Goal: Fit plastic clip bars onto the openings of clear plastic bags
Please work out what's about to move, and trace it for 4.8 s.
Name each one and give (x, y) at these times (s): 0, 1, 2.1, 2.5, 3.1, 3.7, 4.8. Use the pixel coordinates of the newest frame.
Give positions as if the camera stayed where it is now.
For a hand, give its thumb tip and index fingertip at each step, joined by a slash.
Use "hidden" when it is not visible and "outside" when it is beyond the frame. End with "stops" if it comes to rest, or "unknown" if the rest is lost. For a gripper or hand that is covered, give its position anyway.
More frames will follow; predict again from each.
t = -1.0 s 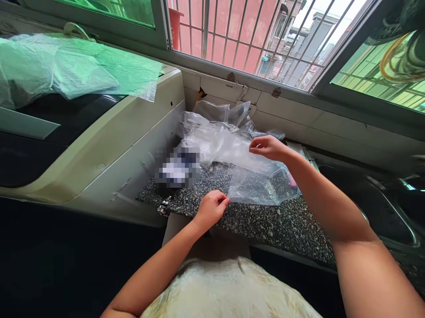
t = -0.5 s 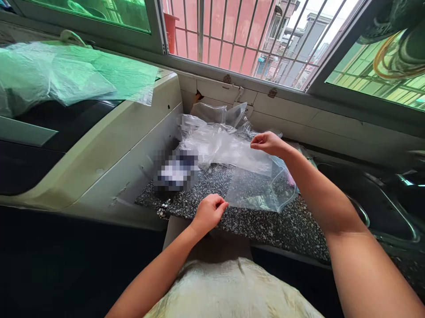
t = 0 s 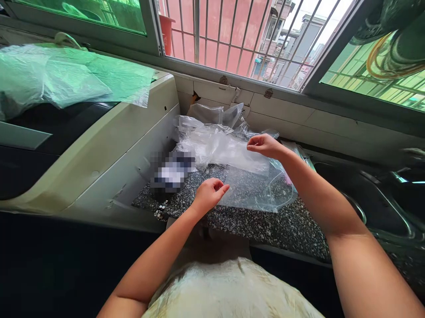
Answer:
clear plastic zip bag: (256, 184) (254, 188) (252, 193) (249, 196) (248, 199) (246, 202) (245, 210)
left hand: (228, 187)/(223, 191) (228, 188)/(222, 195) (226, 186)/(221, 193) (224, 185)/(220, 194) (225, 186)/(218, 195) (222, 184)/(219, 193) (219, 181)/(216, 192)
right hand: (246, 148)/(249, 150) (241, 153)/(244, 155) (238, 159)/(239, 162) (236, 160)/(236, 163) (233, 164)/(233, 167) (230, 167)/(230, 169) (225, 176)/(225, 179)

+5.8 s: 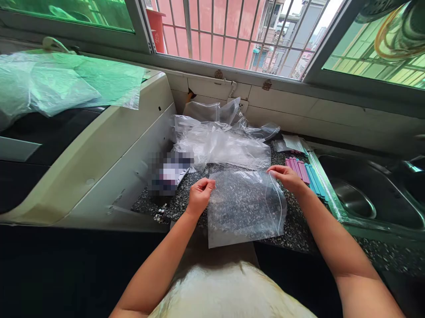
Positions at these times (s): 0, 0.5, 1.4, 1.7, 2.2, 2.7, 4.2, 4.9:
clear plastic zip bag: (245, 207) (246, 210) (253, 206) (252, 208) (247, 207) (246, 208) (243, 213) (244, 218)
left hand: (215, 181)/(214, 190) (216, 181)/(214, 191) (230, 169)/(226, 177) (227, 171)/(224, 180) (225, 171)/(222, 179) (225, 171)/(221, 179) (226, 181)/(224, 181) (227, 187)/(221, 192)
right hand: (269, 171)/(267, 175) (268, 173)/(271, 177) (279, 173)/(282, 179) (276, 174)/(279, 179) (262, 174)/(262, 172) (259, 176)/(263, 180) (249, 173)/(252, 177) (247, 176)/(250, 180)

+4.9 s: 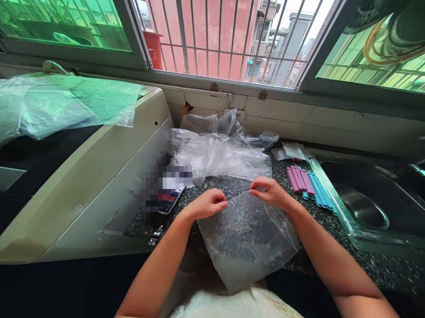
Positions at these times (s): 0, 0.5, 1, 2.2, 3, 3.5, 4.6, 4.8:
clear plastic zip bag: (247, 238) (245, 242) (244, 242) (241, 239) (231, 218) (247, 218) (251, 227) (250, 231)
left hand: (227, 203)/(222, 209) (232, 204)/(225, 209) (231, 204)/(223, 209) (234, 201)/(228, 206) (218, 183)/(215, 187) (225, 196)/(220, 203) (225, 188)/(221, 196) (227, 192)/(222, 199)
right hand: (248, 190)/(252, 194) (244, 193)/(248, 197) (244, 193)/(246, 195) (243, 188)/(246, 192) (268, 198)/(269, 198) (276, 187)/(278, 190) (276, 188)/(273, 187) (260, 188)/(256, 182)

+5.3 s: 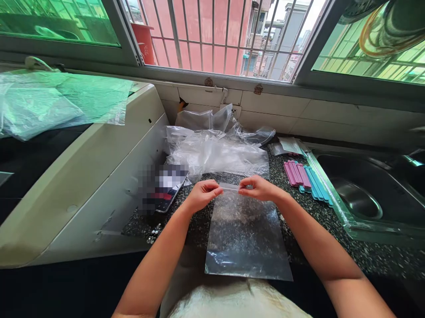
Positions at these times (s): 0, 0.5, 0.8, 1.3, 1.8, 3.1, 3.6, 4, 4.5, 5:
left hand: (226, 189)/(220, 196) (226, 191)/(220, 196) (224, 191)/(219, 198) (224, 190)/(218, 197) (225, 191)/(220, 198) (222, 187)/(219, 190) (226, 192)/(221, 194) (225, 191)/(220, 196) (225, 190)/(219, 194) (222, 190)/(223, 186)

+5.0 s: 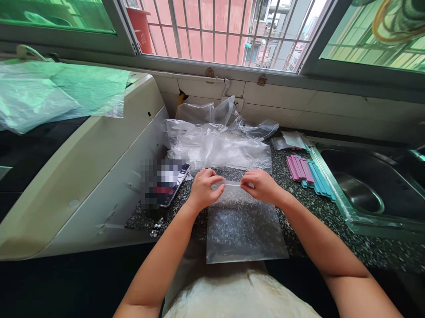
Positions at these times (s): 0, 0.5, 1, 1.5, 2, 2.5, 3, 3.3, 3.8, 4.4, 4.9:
clear plastic zip bag: (244, 221) (247, 221) (247, 221) (245, 220) (244, 222) (240, 222) (237, 219) (237, 219) (236, 223) stops
left hand: (224, 185)/(225, 181) (229, 186)/(227, 185) (228, 185)/(226, 189) (225, 184)/(225, 188) (229, 186)/(228, 184) (228, 184)/(227, 188) stops

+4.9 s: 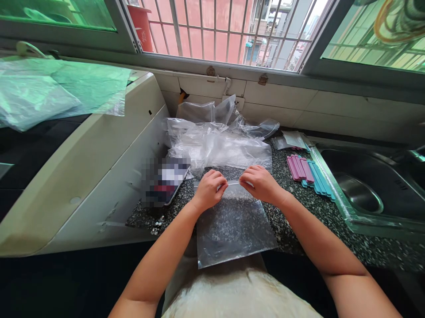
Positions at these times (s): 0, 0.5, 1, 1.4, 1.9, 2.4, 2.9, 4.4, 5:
clear plastic zip bag: (233, 222) (233, 219) (227, 219) (226, 219) (227, 217) (229, 218) (232, 204) (232, 214) (232, 210)
left hand: (227, 183)/(226, 187) (226, 183)/(226, 186) (228, 183)/(228, 187) (228, 183)/(228, 187) (226, 181)/(226, 186) (226, 181)/(228, 178) (237, 169)/(237, 173) (238, 174)/(237, 178) (233, 169)/(232, 174)
right hand: (240, 181)/(242, 183) (244, 179)/(245, 182) (239, 181)/(241, 185) (239, 181)/(241, 185) (244, 176)/(245, 180) (243, 176)/(245, 180) (251, 168)/(252, 171) (246, 172)/(248, 174) (247, 171)/(249, 175)

